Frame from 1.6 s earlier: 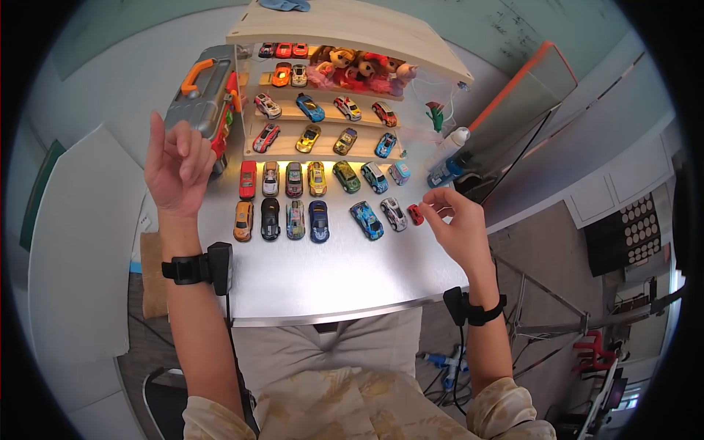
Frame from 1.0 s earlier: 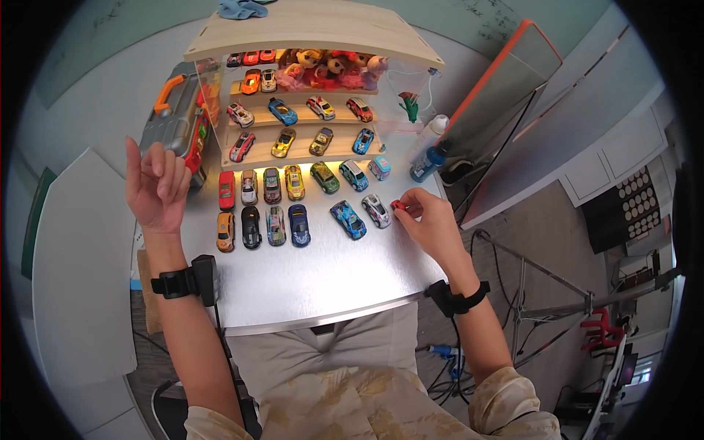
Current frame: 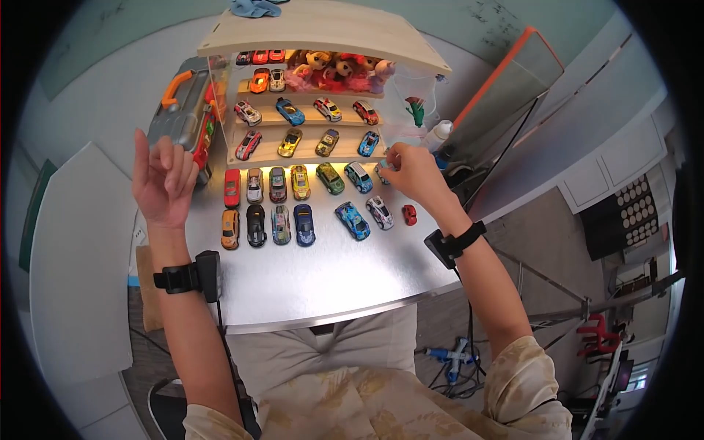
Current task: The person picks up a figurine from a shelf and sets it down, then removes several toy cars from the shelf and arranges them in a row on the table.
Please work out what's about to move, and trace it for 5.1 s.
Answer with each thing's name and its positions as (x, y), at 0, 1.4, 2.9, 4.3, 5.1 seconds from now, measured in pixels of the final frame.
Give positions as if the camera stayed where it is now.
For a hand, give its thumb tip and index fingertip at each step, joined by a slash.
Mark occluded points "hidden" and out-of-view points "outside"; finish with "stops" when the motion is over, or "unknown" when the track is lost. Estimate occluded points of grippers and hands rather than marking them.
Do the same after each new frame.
right hand: (383, 169)/(394, 162) (371, 175)/(378, 167) (350, 178)/(363, 169) (354, 218)/(364, 206) (307, 183)/(321, 170)

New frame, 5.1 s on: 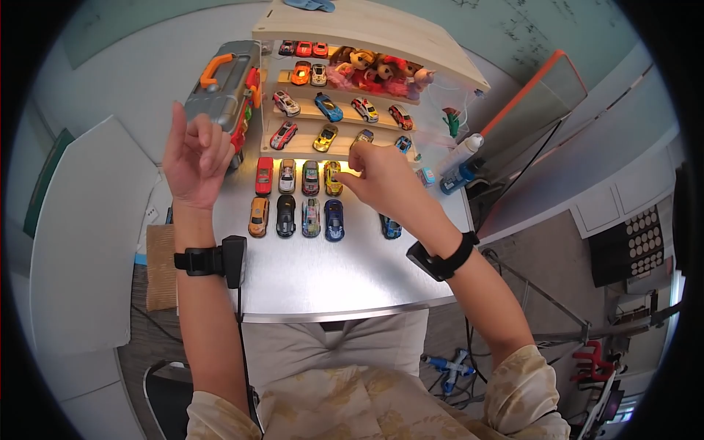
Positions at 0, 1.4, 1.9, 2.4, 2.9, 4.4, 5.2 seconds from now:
dark blue toy car: (333, 220) (334, 219) (357, 219) stops
right hand: (344, 179)/(358, 168) (340, 244)/(334, 204) (365, 242)/(360, 205) (362, 228)/(358, 194) (355, 186)/(334, 158) (320, 190)/(305, 171) (333, 189)/(317, 177)

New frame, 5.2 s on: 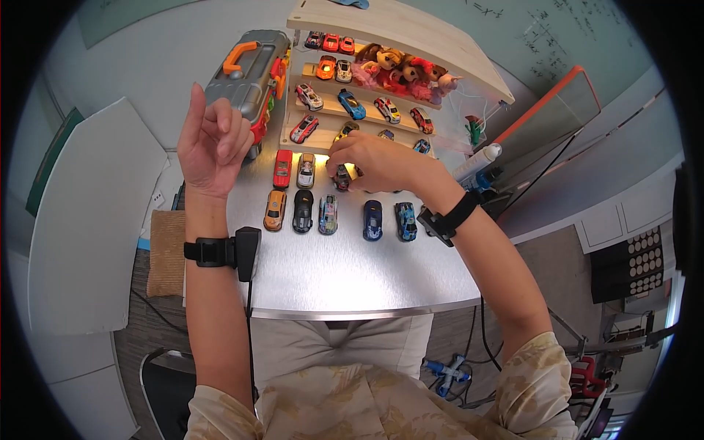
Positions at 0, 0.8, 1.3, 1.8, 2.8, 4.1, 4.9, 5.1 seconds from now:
multicolored gray toy car: (328, 213) (328, 213) (328, 216) (341, 219) stops
white and silver toy car: (306, 170) (306, 170) (306, 170) (306, 170) (306, 170) (317, 169) stops
left hand: (192, 88)/(217, 130) (191, 89)/(216, 131) (191, 90)/(215, 130) (192, 90)/(215, 132) (330, 167)/(333, 147) (328, 188)/(317, 160) (327, 191)/(321, 155) (330, 192)/(326, 153)
right hand: (353, 187)/(337, 174) (355, 190)/(338, 177) (334, 236)/(334, 206) (345, 239)/(347, 209) (414, 299)/(434, 303) unknown

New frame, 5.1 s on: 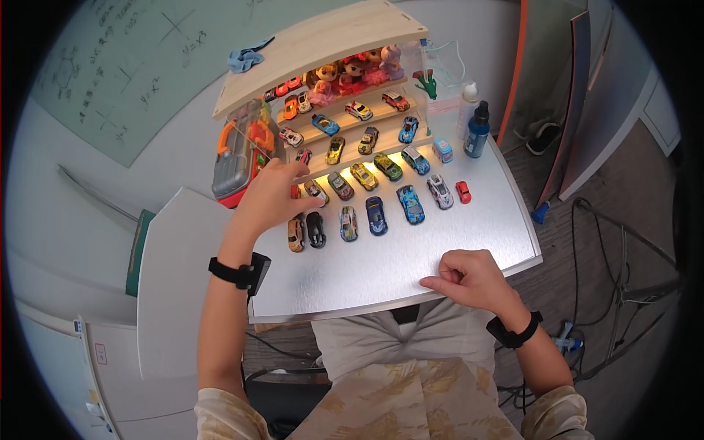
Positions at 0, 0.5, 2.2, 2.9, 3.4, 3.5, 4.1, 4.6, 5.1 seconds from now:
left hand: (318, 209)/(305, 179) (316, 249)/(315, 216) (302, 214)/(296, 197) (288, 218)/(275, 199) (302, 254)/(294, 226) (302, 256)/(294, 228) (299, 244)/(291, 217) (296, 225)/(294, 204) (288, 224)/(282, 201)

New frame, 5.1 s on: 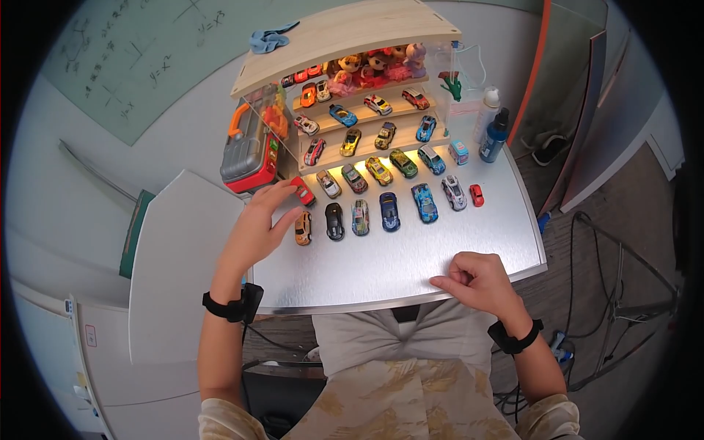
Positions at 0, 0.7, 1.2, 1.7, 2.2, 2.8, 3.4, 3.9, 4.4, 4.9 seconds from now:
left hand: (300, 213)/(296, 189) (304, 246)/(301, 212) (312, 275)/(351, 253) (259, 230)/(257, 229) (347, 283)/(345, 254) (249, 210)/(260, 235) (184, 187)/(200, 205) (187, 191)/(202, 207) stops
right hand: (435, 282)/(462, 284) (434, 281)/(462, 283) (434, 281)/(460, 284) (433, 281)/(460, 284) (433, 282)/(461, 285) (437, 279)/(460, 284) (473, 148)/(475, 134) (460, 162)/(449, 145) (459, 160)/(450, 140) (475, 207)/(468, 185)

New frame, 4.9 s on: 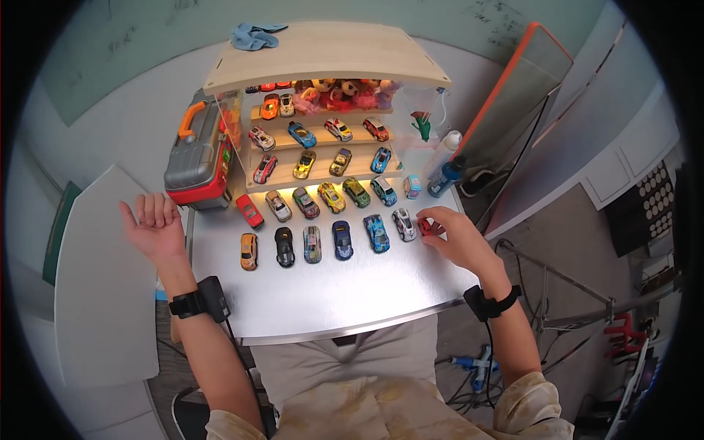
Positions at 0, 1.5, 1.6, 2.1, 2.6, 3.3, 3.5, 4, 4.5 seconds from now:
left hand: (122, 199)/(141, 219) (47, 145)/(47, 188) (52, 145)/(49, 188) (73, 110)/(76, 158) (76, 103)/(77, 155) (107, 57)/(103, 138) (114, 47)/(106, 116) (97, 88)/(118, 62) (174, 160)/(177, 192)
right hand: (427, 240)/(421, 219) (510, 74)/(506, 70) (509, 72)/(505, 68) (500, 73)/(495, 64) (504, 70)/(498, 59) (509, 78)/(503, 66) (508, 73)/(503, 66) (512, 73)/(504, 65) (470, 136)/(455, 140)

